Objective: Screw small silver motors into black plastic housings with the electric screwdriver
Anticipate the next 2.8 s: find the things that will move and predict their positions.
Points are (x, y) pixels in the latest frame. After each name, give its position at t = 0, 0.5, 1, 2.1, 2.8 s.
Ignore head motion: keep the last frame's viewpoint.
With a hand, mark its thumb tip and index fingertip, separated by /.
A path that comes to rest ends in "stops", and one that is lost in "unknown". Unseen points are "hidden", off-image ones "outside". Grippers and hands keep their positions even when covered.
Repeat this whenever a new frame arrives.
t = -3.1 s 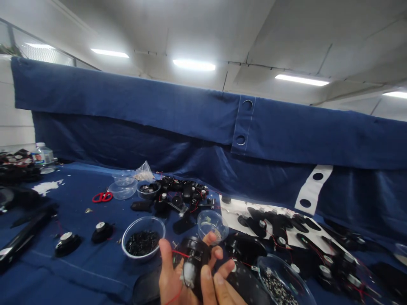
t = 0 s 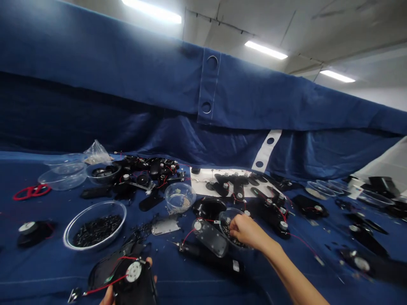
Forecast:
black plastic housing with silver motor and red wires: hidden hidden (145, 276) (162, 264) (165, 263)
right hand: (227, 231)/(232, 232) (227, 226)/(231, 227) (229, 220)/(230, 223) (170, 263)/(171, 268) (170, 272)/(181, 274)

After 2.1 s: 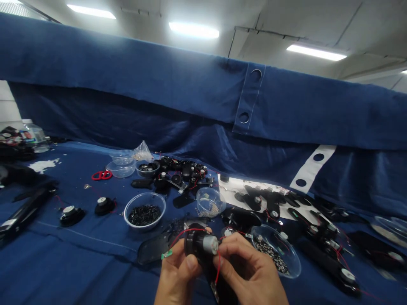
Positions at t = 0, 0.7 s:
left hand: (196, 254)/(202, 235) (203, 267)/(189, 241)
right hand: (213, 256)/(213, 261) (212, 264)/(221, 271)

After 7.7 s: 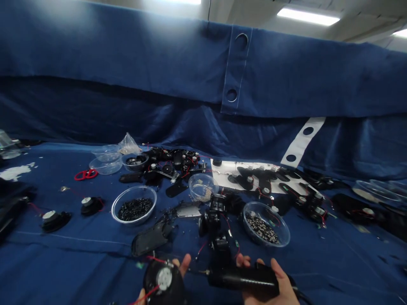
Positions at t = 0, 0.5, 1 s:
black electric screwdriver: (245, 279) (242, 263) (240, 263)
right hand: (271, 259)/(266, 262) (250, 258)/(239, 259) (210, 282)/(204, 274)

